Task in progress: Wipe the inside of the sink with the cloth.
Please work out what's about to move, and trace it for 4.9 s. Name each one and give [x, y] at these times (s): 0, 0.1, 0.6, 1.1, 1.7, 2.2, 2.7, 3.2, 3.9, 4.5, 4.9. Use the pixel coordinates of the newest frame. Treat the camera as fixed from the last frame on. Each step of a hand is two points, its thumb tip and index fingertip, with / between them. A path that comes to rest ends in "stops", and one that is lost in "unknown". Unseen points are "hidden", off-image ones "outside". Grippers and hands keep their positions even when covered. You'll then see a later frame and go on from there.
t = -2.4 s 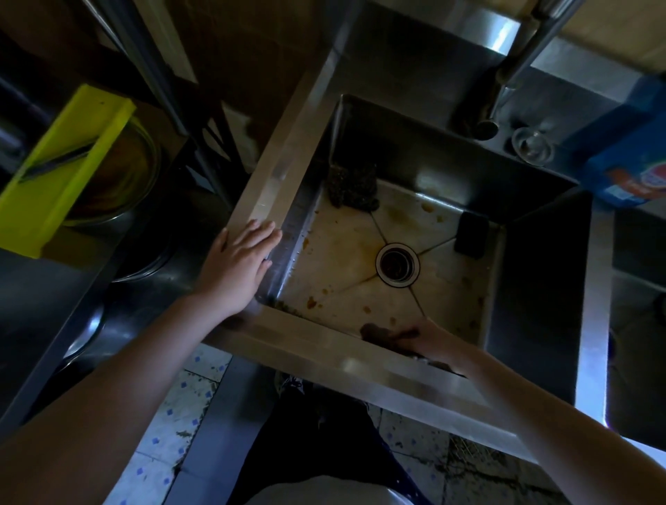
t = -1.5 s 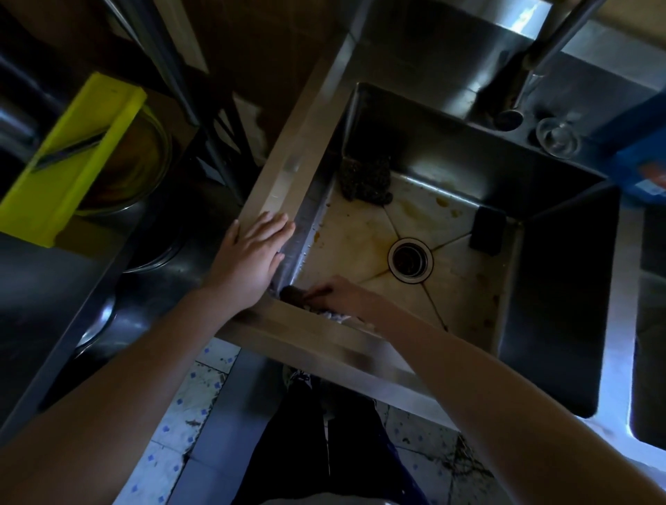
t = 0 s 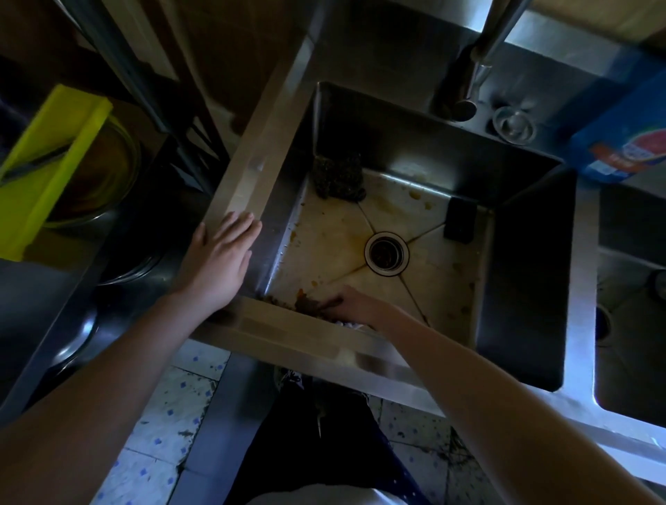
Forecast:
dark brown cloth: [313, 307] [336, 315] [373, 328] [275, 300] [275, 288] [296, 230] [283, 276] [284, 253] [293, 270] [307, 224] [317, 178]
steel wool scourer: [338, 178] [338, 178] [338, 178] [338, 178] [338, 178] [338, 178] [338, 178] [338, 178] [338, 178] [338, 178] [361, 169]
left hand: [245, 253]/[256, 222] [246, 252]/[256, 221] [265, 234]/[274, 204] [273, 201]/[283, 170] [269, 179]/[274, 152] [271, 176]/[278, 154] stops
right hand: [327, 312]/[326, 317] [344, 318]/[341, 318] [377, 329]/[377, 338] [290, 303]/[283, 302] [288, 302]/[275, 300] [307, 244]/[294, 239] [293, 292]/[284, 288] [302, 262]/[287, 258] [303, 286]/[289, 279] [319, 235]/[307, 231] [323, 180]/[321, 169]

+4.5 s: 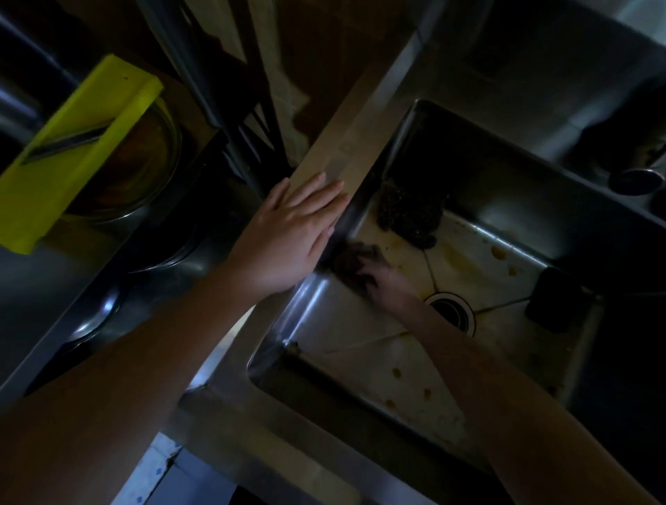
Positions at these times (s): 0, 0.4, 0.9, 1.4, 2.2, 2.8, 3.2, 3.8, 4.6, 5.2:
dark brown cloth: [356, 264] [381, 210] [353, 303] [420, 255] [311, 332] [371, 382] [436, 404] [353, 355] [473, 435] [520, 447]
steel wool scourer: [410, 214] [441, 214] [405, 205] stops
left hand: [328, 222]/[344, 190] [327, 220]/[343, 189] [330, 221]/[345, 189] [328, 222]/[343, 190] [329, 222]/[344, 191] [329, 226]/[344, 192] [338, 242]/[346, 195] [346, 247]/[353, 206] [382, 265]/[398, 230] [450, 284]/[466, 253]
right hand: [367, 282]/[354, 272] [388, 215]/[389, 199] [365, 320]/[352, 307] [427, 269]/[423, 253] [309, 351]/[305, 343] [387, 396]/[368, 371] [452, 428]/[439, 406] [368, 371]/[353, 351] [485, 445]/[482, 447] [542, 456]/[530, 450]

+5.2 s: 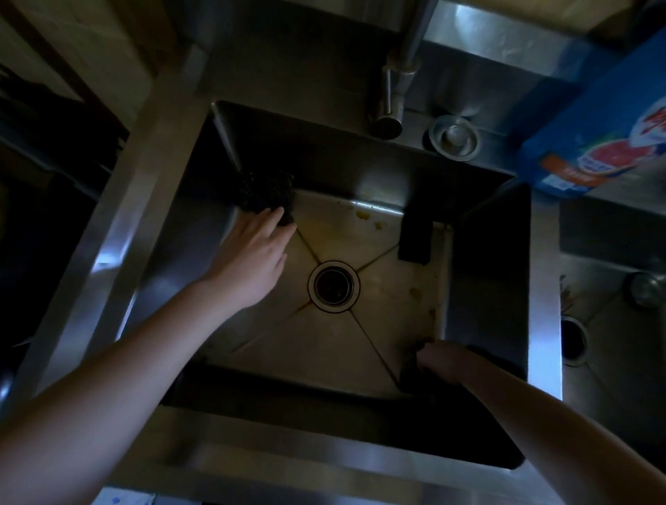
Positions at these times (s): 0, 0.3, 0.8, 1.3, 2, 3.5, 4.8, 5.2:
dark brown cloth: [415, 367] [421, 323] [410, 311] [412, 327] [375, 381] [372, 301] [336, 245] [364, 224]
left hand: [284, 250]/[292, 220] [264, 247]/[271, 217] [290, 195]/[296, 154] [275, 212]/[280, 174] [288, 351]/[296, 313] [294, 263]/[294, 228] [253, 246]/[250, 214] [240, 247]/[239, 217]
right hand: [430, 367]/[425, 366] [428, 331]/[423, 327] [420, 319]/[417, 298] [418, 332]/[414, 318] [392, 387]/[389, 383] [381, 317]/[369, 299] [349, 255]/[333, 244] [374, 226]/[371, 214]

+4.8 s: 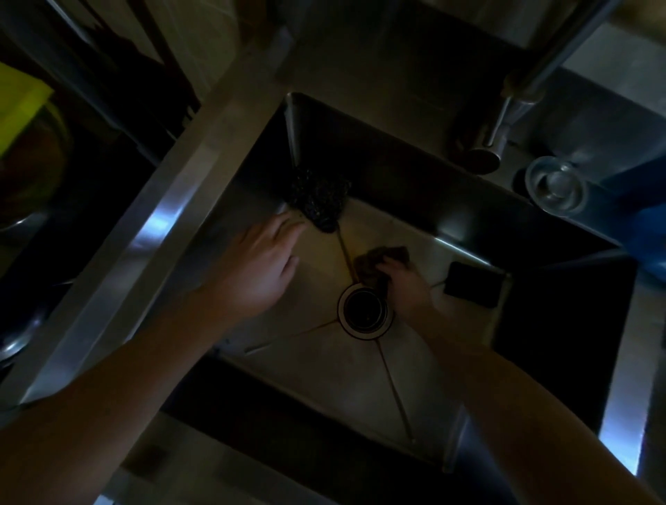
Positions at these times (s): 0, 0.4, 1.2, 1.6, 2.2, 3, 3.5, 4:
dark brown cloth: [379, 267] [415, 252] [369, 278] [386, 239] [322, 286] [337, 328] [308, 288] [395, 281]
left hand: [296, 258]/[300, 222] [282, 256]/[289, 222] [271, 265]/[276, 231] [258, 265]/[266, 232] [244, 282]/[255, 244] [248, 282]/[255, 243] [235, 288]/[248, 248] [259, 292]/[273, 259]
right hand: [390, 281]/[376, 265] [426, 256]/[425, 242] [389, 285]/[378, 272] [396, 241]/[388, 232] [335, 288]/[322, 277] [346, 337]/[337, 333] [312, 299]/[307, 295] [409, 289]/[402, 271]

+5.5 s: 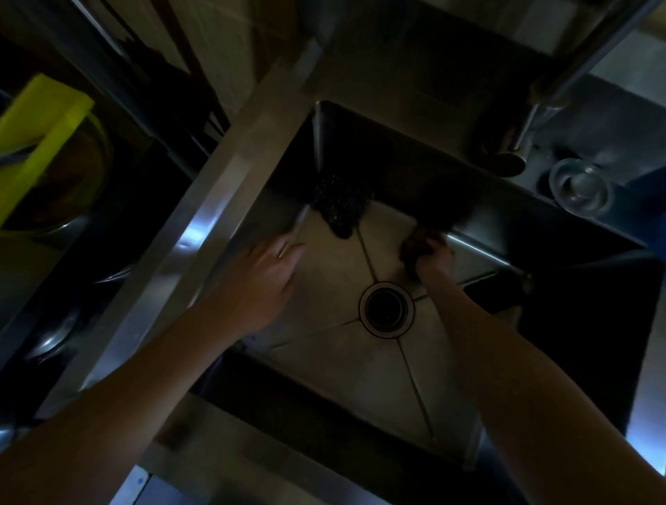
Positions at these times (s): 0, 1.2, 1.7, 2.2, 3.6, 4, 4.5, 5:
dark brown cloth: [417, 251] [399, 349] [474, 331] [425, 358] [296, 241] [317, 283] [297, 239] [312, 250]
left hand: [290, 280]/[300, 248] [340, 292]/[351, 259] [333, 297]/[343, 266] [318, 293]/[328, 259] [235, 275]/[235, 230] [228, 265]/[240, 222] [234, 258]/[245, 212] [239, 257]/[250, 218]
right hand: [423, 255]/[422, 240] [404, 365]/[394, 351] [486, 341]/[483, 324] [431, 375]/[428, 365] [309, 253]/[298, 232] [325, 293]/[312, 275] [311, 249]/[302, 233] [320, 262]/[311, 245]

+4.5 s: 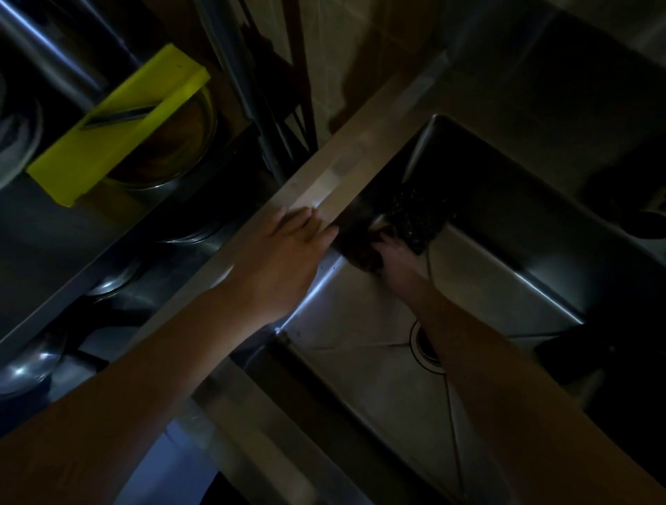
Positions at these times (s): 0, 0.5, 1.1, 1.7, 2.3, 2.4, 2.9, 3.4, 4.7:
dark brown cloth: [363, 247] [376, 261] [375, 317] [393, 282] [398, 368] [405, 383] [452, 409] [468, 411] [538, 383]
left hand: [320, 254]/[342, 212] [325, 255]/[345, 219] [323, 250]/[343, 218] [321, 254]/[342, 221] [317, 271]/[334, 223] [317, 278]/[335, 231] [346, 287]/[371, 242] [391, 313]/[424, 261] [368, 275]/[400, 211]
right hand: [376, 260]/[369, 242] [381, 275]/[376, 256] [385, 332]/[369, 309] [399, 294]/[393, 275] [410, 371]/[406, 363] [419, 380]/[415, 379] [469, 418]/[456, 393] [499, 424]/[472, 398] [568, 409]/[557, 366]

